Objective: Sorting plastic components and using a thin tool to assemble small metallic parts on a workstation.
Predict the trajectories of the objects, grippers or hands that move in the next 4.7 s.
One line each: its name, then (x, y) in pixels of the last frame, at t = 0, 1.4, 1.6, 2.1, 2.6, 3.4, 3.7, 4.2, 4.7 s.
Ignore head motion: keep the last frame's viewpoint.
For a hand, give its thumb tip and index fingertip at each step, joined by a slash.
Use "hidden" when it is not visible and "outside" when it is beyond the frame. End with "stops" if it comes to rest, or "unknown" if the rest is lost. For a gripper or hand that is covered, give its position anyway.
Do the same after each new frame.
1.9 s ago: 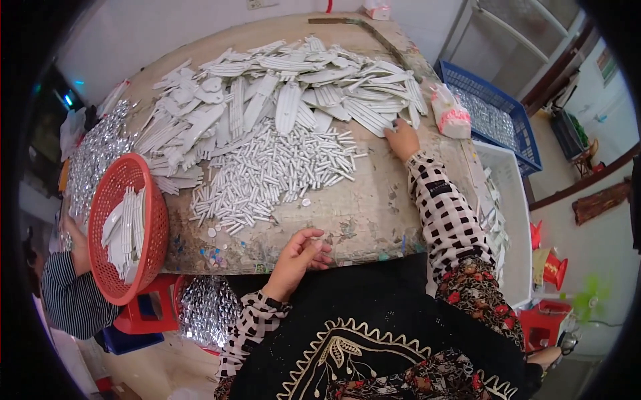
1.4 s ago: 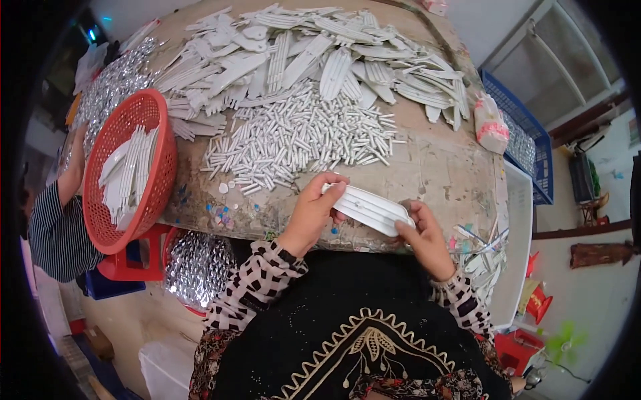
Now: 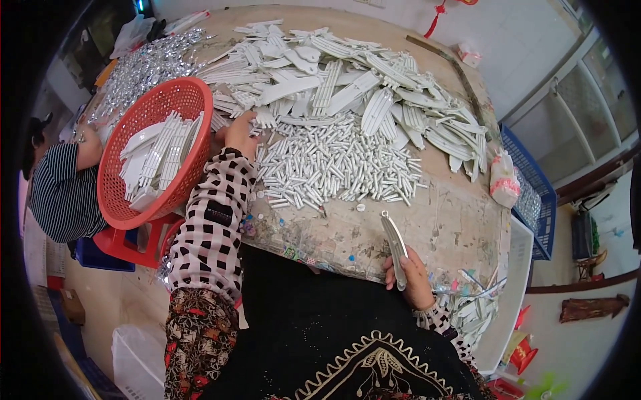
curved white plastic cover: (395, 248) (397, 248) (396, 249) (410, 248) (383, 225) (384, 241) (378, 237) (382, 255) (371, 266)
ribbed white plastic base: hidden hidden (296, 110) (311, 194) (353, 231) (360, 248) (358, 241) (365, 254) (359, 262)
left hand: (254, 118)/(245, 118) (261, 127)/(271, 122) (273, 125)/(276, 121) (291, 135)/(317, 134) (348, 199)/(358, 171) (365, 237)/(369, 199) (370, 229)/(368, 195) (363, 272)/(376, 210) (356, 281)/(357, 263)
right hand: (402, 256)/(391, 248) (401, 259)/(390, 248) (401, 260)/(390, 246) (411, 262)/(407, 234) (368, 265)/(383, 219) (373, 284)/(380, 238) (363, 277)/(377, 232) (384, 262)/(385, 243) (389, 256)/(386, 247)

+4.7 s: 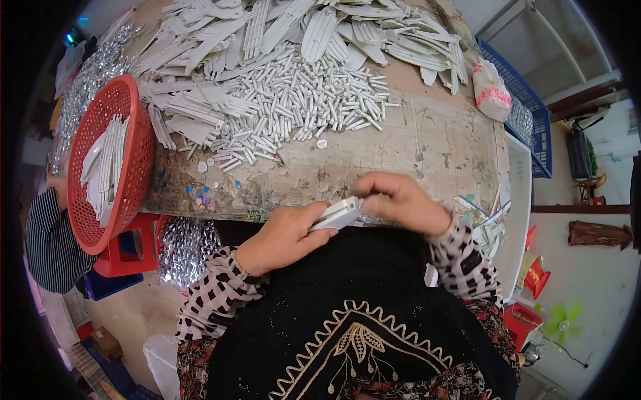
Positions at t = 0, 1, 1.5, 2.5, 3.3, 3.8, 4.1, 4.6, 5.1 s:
curved white plastic cover: (338, 216) (326, 172) (325, 174) (304, 178) (563, 209) (488, 195) (488, 192) (527, 231) hidden
ribbed white plastic base: (330, 210) (323, 168) (323, 169) (297, 186) (565, 212) (495, 198) (494, 196) (529, 234) hidden
left hand: (332, 233)/(331, 211) (310, 188)/(303, 181) (311, 186)/(306, 177) (314, 171)/(312, 163) (370, 180)/(382, 179) (370, 184)/(382, 184) (366, 183)/(379, 184) (366, 187)/(380, 186) (373, 207)/(380, 201)
right hand: (364, 196)/(359, 186) (350, 171)/(349, 165) (350, 177)/(344, 167) (342, 156)/(338, 151) (515, 219)/(511, 218) (496, 220)/(499, 218) (486, 220)/(487, 220) (523, 236)/(533, 237) (451, 79)/(464, 64)

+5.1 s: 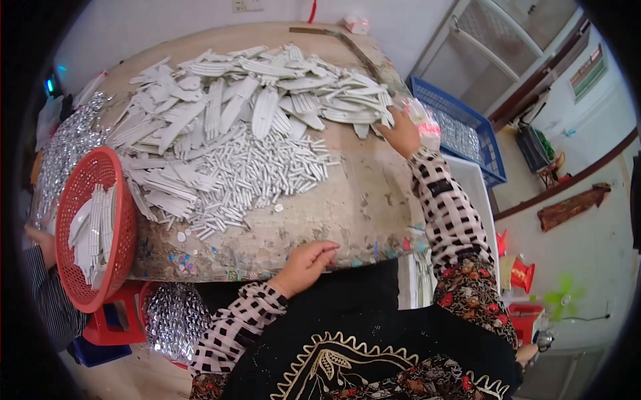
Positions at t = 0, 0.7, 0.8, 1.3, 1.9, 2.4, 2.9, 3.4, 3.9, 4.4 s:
ribbed white plastic base: hidden hidden hidden hidden hidden hidden (335, 87) (342, 102) (328, 105) (336, 114)
curved white plastic cover: hidden hidden hidden (351, 158) (362, 193) stops
curved white plastic cover: hidden hidden (338, 147) (338, 156) (327, 182) stops
left hand: (330, 253)/(335, 247) (335, 259)/(338, 251) (334, 258)/(338, 251) (333, 256)/(337, 250) (326, 260)/(333, 249) (329, 272)/(337, 252) (329, 268)/(339, 250) (329, 254)/(335, 244) (326, 251)/(332, 242) (322, 247)/(328, 241)
right hand: (378, 128)/(388, 109) (356, 142)/(360, 121) (355, 149)/(361, 135) (356, 139)/(356, 127) (369, 84)/(375, 81) (355, 76)/(351, 66) (353, 98)/(351, 94) (351, 123)/(354, 116) (337, 129)/(356, 116) (346, 139)/(348, 139)

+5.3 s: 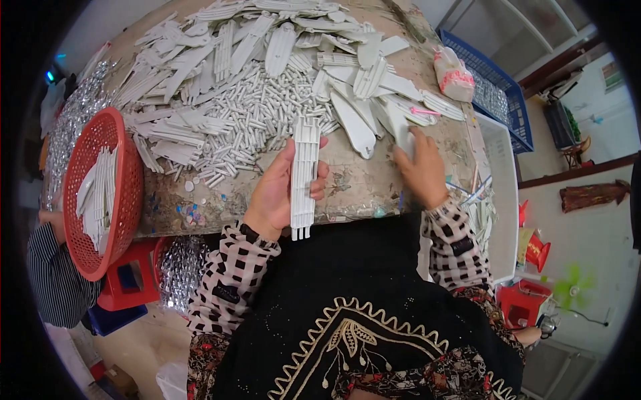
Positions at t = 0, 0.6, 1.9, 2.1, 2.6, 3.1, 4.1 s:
ribbed white plastic base: (303, 177) (297, 187) (318, 192) (303, 178) (314, 196) (301, 216) (280, 178)
curved white plastic cover: (399, 130) (361, 172) (324, 176) (316, 173) (323, 203) (314, 223) (288, 184)
left hand: (288, 140)/(326, 141) (282, 141)/(306, 132) (314, 168)/(314, 137) (316, 169)/(312, 137) (321, 214)/(313, 153) (313, 243)/(309, 213) (269, 204)/(265, 190)
right hand: (398, 151)/(412, 130) (372, 199)/(357, 161) (333, 221)/(329, 172) (324, 217)/(324, 173) (336, 203)/(328, 179) (325, 209)/(317, 196) (307, 139)/(306, 131)

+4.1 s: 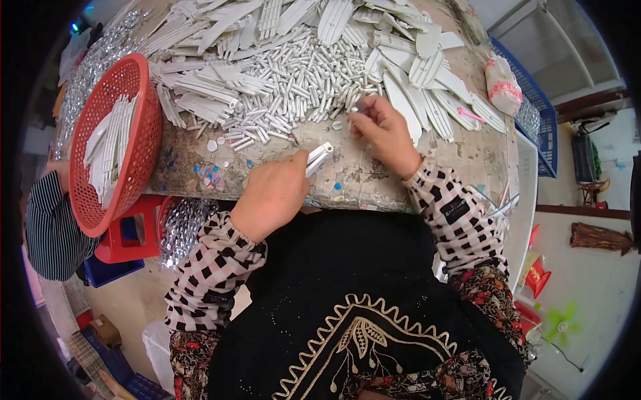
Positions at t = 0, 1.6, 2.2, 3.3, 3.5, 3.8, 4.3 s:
ribbed white plastic base: (317, 154) (301, 159) (544, 181) (528, 186) (521, 207) (533, 223) hidden
curved white plastic cover: (319, 161) (305, 155) (546, 179) (529, 184) (525, 204) (535, 221) hidden
left hand: (300, 180)/(297, 164) (307, 164)/(305, 147) (396, 180)/(397, 171) (392, 179)/(397, 180) (393, 181)/(399, 181) (390, 181)/(397, 180) (388, 187)/(396, 182)
right hand: (352, 119)/(352, 109) (335, 113)/(335, 111) (518, 213)/(520, 208) (519, 209)/(513, 213) (524, 226)/(514, 226) (531, 239)/(520, 239) (472, 128)/(471, 111)

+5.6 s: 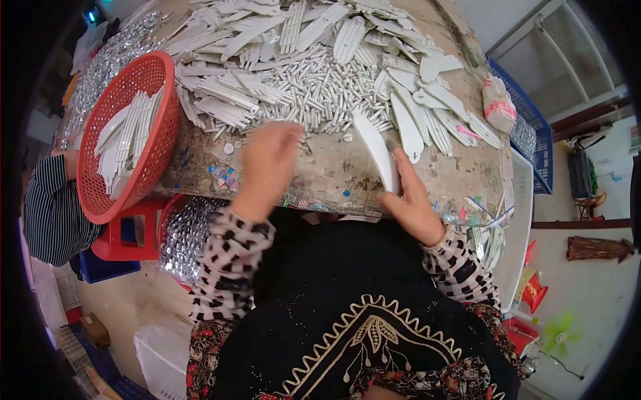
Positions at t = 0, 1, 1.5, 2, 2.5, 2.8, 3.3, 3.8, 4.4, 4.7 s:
curved white plastic cover: (378, 152) (396, 174) (377, 173) (372, 181) (363, 176) (369, 194) (342, 207) (293, 200) (309, 178) (306, 180)
ribbed white plastic base: hidden (329, 153) (357, 181) (351, 195) (348, 176) (361, 190) (336, 201) (286, 198) (304, 173) (302, 174)
left hand: (296, 139)/(298, 133) (311, 102)/(345, 97) (351, 157)/(354, 125) (361, 169)/(362, 136) (366, 169)/(369, 137) (359, 211)/(364, 151) (337, 226)/(337, 209) (300, 201)/(295, 186) (299, 195)/(294, 180) (299, 195)/(295, 179)
right hand: (378, 196)/(392, 148) (395, 190)/(389, 148) (372, 212)/(379, 162) (365, 221)/(374, 167) (364, 211)/(383, 153) (382, 202)/(380, 180) (360, 192)/(355, 184) (346, 127)/(336, 121) (319, 150)/(318, 146) (316, 166)/(317, 159)

